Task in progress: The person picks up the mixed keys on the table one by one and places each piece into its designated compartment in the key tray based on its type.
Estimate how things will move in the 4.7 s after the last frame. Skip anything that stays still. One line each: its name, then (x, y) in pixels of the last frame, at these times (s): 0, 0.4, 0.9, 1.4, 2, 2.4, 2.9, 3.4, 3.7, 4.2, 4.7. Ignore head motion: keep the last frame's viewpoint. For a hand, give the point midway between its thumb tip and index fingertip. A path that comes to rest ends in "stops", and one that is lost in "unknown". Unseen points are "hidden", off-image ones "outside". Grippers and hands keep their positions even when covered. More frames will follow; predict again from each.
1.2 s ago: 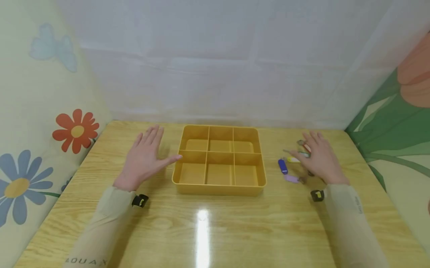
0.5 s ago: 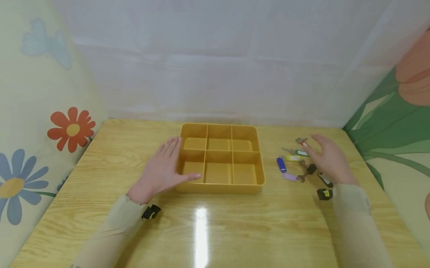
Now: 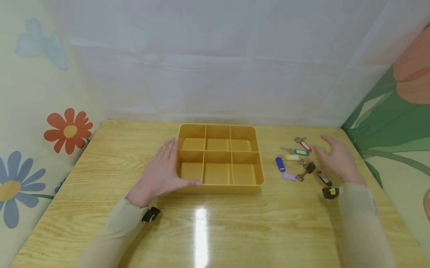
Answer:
yellow six-compartment tray: (218, 158) (223, 165) stops
key with red tag: (304, 144) (304, 144) (304, 144) (304, 143) (304, 143) (303, 142) (306, 139) (308, 137) (307, 136) (303, 134) (299, 133)
right hand: (309, 139) (310, 137) (303, 140) (300, 146) (300, 148) (299, 146) (300, 136) (303, 133) (303, 131) (299, 129) (296, 127)

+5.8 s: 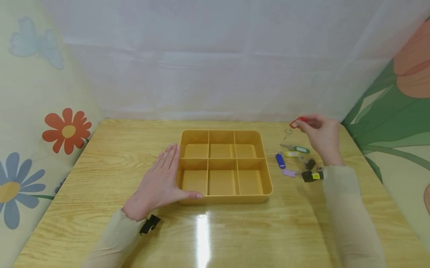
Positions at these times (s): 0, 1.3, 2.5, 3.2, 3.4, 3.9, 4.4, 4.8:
key with red tag: (292, 127) (279, 124) (278, 122) (278, 119) (277, 119) (275, 115) (273, 115) (269, 117)
right hand: (291, 120) (277, 118) (275, 115) (275, 111) (274, 112) (273, 108) (271, 108) (268, 109)

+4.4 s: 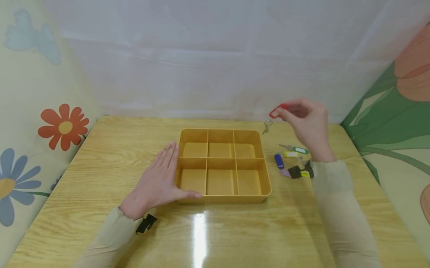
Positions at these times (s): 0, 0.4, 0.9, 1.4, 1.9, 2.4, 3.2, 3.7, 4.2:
key with red tag: (273, 116) (270, 117) (268, 120) (265, 123) (261, 128) (257, 135) (251, 139) (242, 150) (242, 150)
right hand: (271, 108) (269, 109) (266, 113) (262, 116) (258, 123) (253, 128) (247, 133) (246, 129) (249, 128)

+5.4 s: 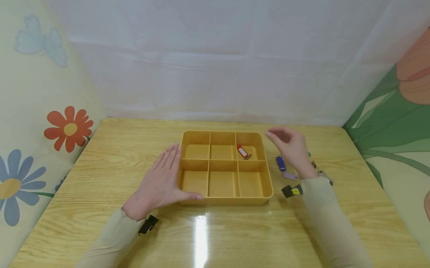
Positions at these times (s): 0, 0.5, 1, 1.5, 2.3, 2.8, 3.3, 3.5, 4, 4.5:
right hand: (260, 132) (266, 132) (270, 133) (277, 134) (289, 134) (294, 136) (295, 138) (294, 141) (291, 145) (287, 149)

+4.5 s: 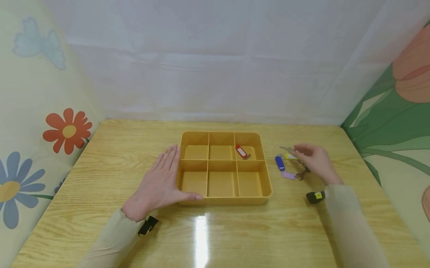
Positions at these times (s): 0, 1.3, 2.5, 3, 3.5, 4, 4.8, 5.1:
right hand: (286, 148) (283, 158) (286, 156) (287, 155) (288, 154) (287, 154) (287, 151) (288, 150)

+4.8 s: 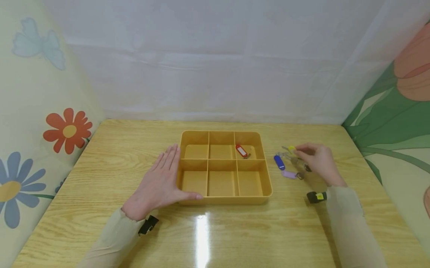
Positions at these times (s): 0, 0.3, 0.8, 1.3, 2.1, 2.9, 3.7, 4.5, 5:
key with yellow tag: (292, 148) (292, 148) (293, 146) (294, 143) (293, 140) (291, 139) (289, 138) stops
right hand: (288, 150) (288, 149) (289, 147) (289, 144) (288, 142) (286, 141) (284, 141) stops

